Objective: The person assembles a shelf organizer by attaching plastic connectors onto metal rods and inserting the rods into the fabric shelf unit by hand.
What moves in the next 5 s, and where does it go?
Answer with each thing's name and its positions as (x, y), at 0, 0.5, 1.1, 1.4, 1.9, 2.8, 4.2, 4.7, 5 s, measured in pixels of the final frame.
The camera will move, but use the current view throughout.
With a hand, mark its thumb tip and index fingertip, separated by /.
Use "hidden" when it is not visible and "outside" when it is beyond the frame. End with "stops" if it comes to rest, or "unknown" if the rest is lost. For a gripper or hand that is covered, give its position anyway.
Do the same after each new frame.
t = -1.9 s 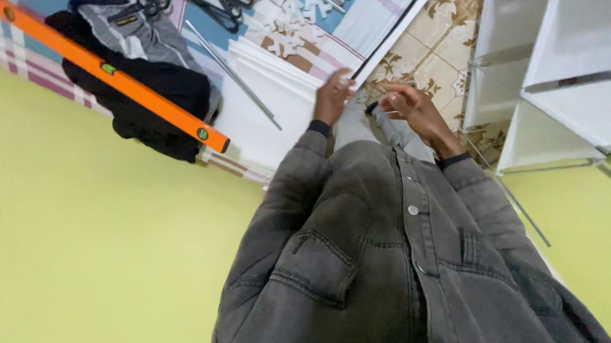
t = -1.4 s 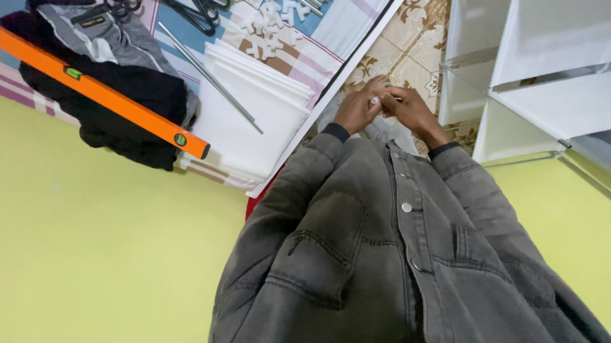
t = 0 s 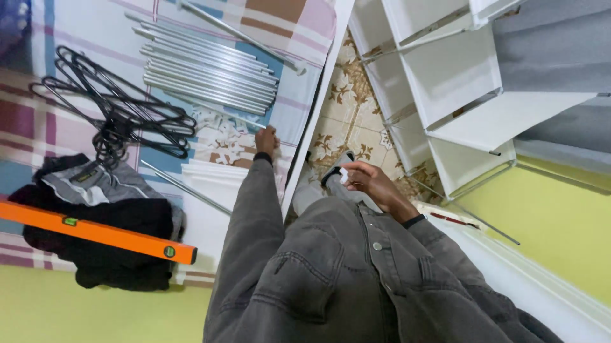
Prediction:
silver metal rod: (218, 111) (267, 130) (350, 106) (416, 129) (367, 148) (365, 124) (388, 161) (396, 156) (395, 175)
white plastic connector: (344, 175) (374, 173) (458, 173) (505, 183) (474, 182) (482, 191) (453, 245) (457, 240) (462, 226)
left hand: (273, 123)/(274, 129) (313, 174)/(313, 174) (422, 164)/(424, 160) (488, 183)/(487, 177) (448, 182)/(446, 169) (465, 189)/(466, 179) (370, 119)/(363, 147) (377, 120)/(369, 146) (379, 139)/(373, 162)
right hand: (351, 173)/(343, 168) (377, 178)/(371, 169) (452, 175)/(446, 168) (501, 187)/(499, 172) (465, 190)/(462, 174) (471, 190)/(474, 182) (434, 232)/(421, 233) (454, 215)/(434, 193) (458, 204)/(432, 198)

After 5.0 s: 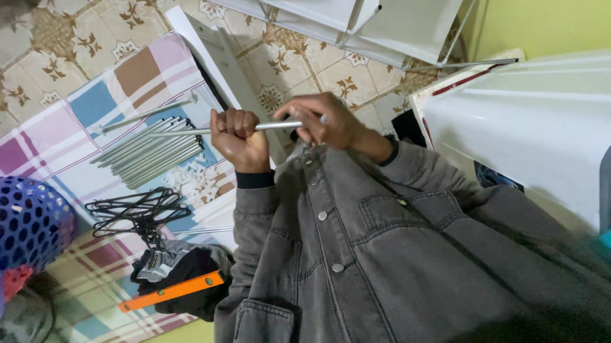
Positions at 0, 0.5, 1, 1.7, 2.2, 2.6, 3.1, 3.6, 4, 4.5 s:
silver metal rod: (234, 129) (268, 118) (273, 121) (258, 115) (226, 142) (194, 157) (189, 137) (183, 143) (197, 136) (219, 125)
white plastic connector: (322, 119) (348, 82) (353, 71) (295, 42) (236, 105) (217, 120) (228, 123) (231, 129) (252, 105) (287, 86)
white plastic connector: hidden hidden hidden hidden hidden hidden hidden hidden (173, 152) (144, 159)
left hand: (208, 108)/(222, 129) (165, 139)/(183, 154) (181, 149)/(197, 160) (201, 177)/(206, 174) (189, 185)/(192, 183) (192, 168)/(196, 161) (184, 152)/(189, 164) (190, 163)/(194, 162) (173, 144)/(178, 143) (137, 153)/(157, 153)
right hand: (291, 109)/(278, 119) (342, 53)/(317, 79) (321, 67)/(325, 90) (277, 49)/(284, 58) (224, 118)/(224, 121) (201, 133)/(210, 131) (213, 126)/(217, 124) (212, 133)/(216, 129) (224, 109)/(233, 113) (253, 85)/(259, 94)

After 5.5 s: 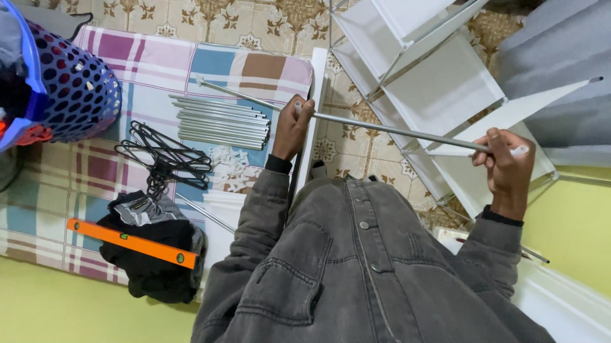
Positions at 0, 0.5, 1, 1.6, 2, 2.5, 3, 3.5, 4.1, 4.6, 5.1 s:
silver metal rod: (403, 132) (409, 126) (429, 142) (470, 165) (482, 168) (467, 160) (354, 138) (376, 140) (382, 132) (384, 125) (394, 133)
white plastic connector: (518, 151) (527, 152) hidden hidden hidden hidden (444, 154) (468, 145) (495, 148) (507, 143) (515, 144)
white plastic connector: (298, 108) (306, 98) (332, 139) hidden hidden hidden (259, 120) (282, 131) hidden hidden (276, 114)
left hand: (310, 101)/(307, 117) (319, 90)/(314, 107) (330, 111)/(346, 140) (402, 166)/(408, 183) (407, 181)/(402, 204) (384, 170)/(383, 194) (270, 103)/(274, 114) (300, 114)/(306, 125) (278, 103)/(289, 115) (271, 96)/(281, 113) (281, 109)/(291, 122)
right hand: (492, 130)/(478, 142) (501, 128)/(489, 143) (550, 120)/(526, 134) (574, 122)/(563, 130) (595, 115)/(575, 128) (569, 103)/(549, 118) (456, 125)/(437, 142) (487, 120)/(463, 138) (485, 124)/(456, 146) (512, 117)/(475, 138) (519, 118)/(481, 143)

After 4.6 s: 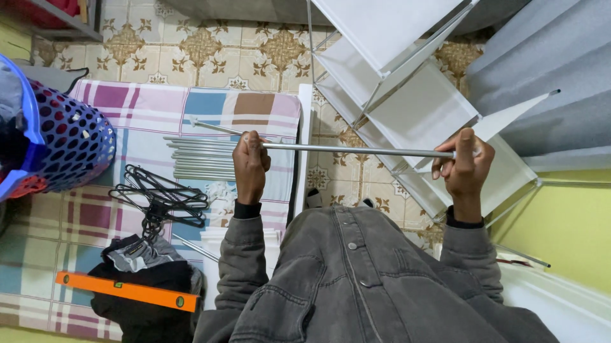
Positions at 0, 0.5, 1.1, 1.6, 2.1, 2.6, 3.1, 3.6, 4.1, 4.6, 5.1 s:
silver metal rod: (357, 150) (368, 155) (388, 170) (394, 171) (389, 167) (402, 164) (402, 161) (427, 166) (482, 158) (558, 187) (534, 184)
white plastic connector: (470, 154) (478, 154) (487, 149) (496, 150) (498, 156) (501, 161) (486, 162) (510, 164) hidden hidden hidden
white plastic connector: hidden (257, 149) (288, 182) (295, 183) (288, 177) (309, 159) (315, 157) (340, 164) (402, 193) (455, 205) (457, 205)
left hand: (251, 133)/(263, 148) (262, 144)/(273, 155) (312, 177)/(310, 180) (322, 174)/(338, 185) (313, 164)/(329, 179) (317, 156)/(326, 157) (319, 156)/(325, 164) (346, 160)/(348, 157) (397, 182)/(408, 192) (440, 202)/(445, 204) (448, 213)/(455, 199)
right hand: (468, 131)/(442, 153) (476, 131)/(449, 156) (473, 125)/(466, 133) (491, 126)/(473, 143) (489, 126)/(472, 147) (493, 143)/(486, 150) (503, 148)/(480, 159) (524, 150)/(502, 160) (455, 167)/(449, 170) (465, 196)/(468, 197) (467, 197)/(471, 198)

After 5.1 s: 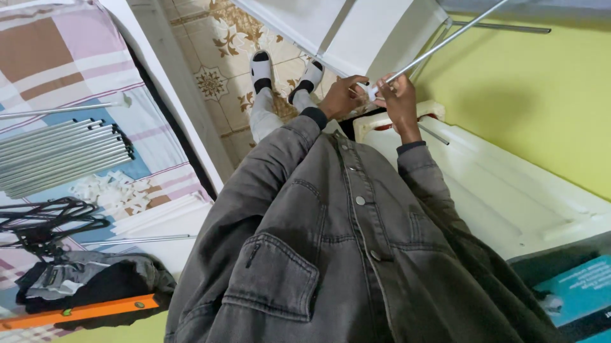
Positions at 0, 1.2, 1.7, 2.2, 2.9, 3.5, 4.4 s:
silver metal rod: (449, 40) (414, 39) (408, 38) (404, 39) (418, 23) (408, 10) (421, 8)
white plastic connector: (371, 91) (369, 87) (367, 86) (365, 85) (367, 84) (361, 84) (379, 81)
left hand: (363, 101)/(367, 80) (371, 99)/(363, 87) (368, 98)/(358, 86) (367, 96)/(359, 91) (368, 92)/(356, 86) (363, 91)/(351, 90) (404, 22)/(392, 16)
right hand: (380, 83)/(384, 80) (374, 76)/(376, 76) (371, 76)/(373, 75) (369, 74)/(370, 75) (371, 73)/(373, 75) (358, 74)/(363, 79) outside

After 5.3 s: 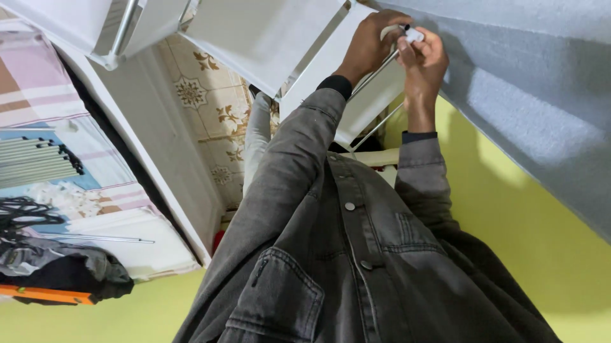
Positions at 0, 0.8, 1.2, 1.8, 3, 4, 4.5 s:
silver metal rod: (370, 76) (372, 75) (373, 75) (376, 76) (385, 54) (344, 102) (332, 103)
left hand: (397, 33)/(406, 18) (400, 34)/(406, 25) (401, 32)/(405, 26) (405, 36)/(409, 28) (381, 46)/(398, 19) (270, 165)/(269, 163) (276, 183)/(281, 173)
right hand: (403, 41)/(415, 29) (402, 45)/(415, 31) (408, 40)/(415, 31) (411, 41)/(416, 30) (404, 32)/(407, 25) (357, 95)/(368, 82) (296, 157)/(302, 147)

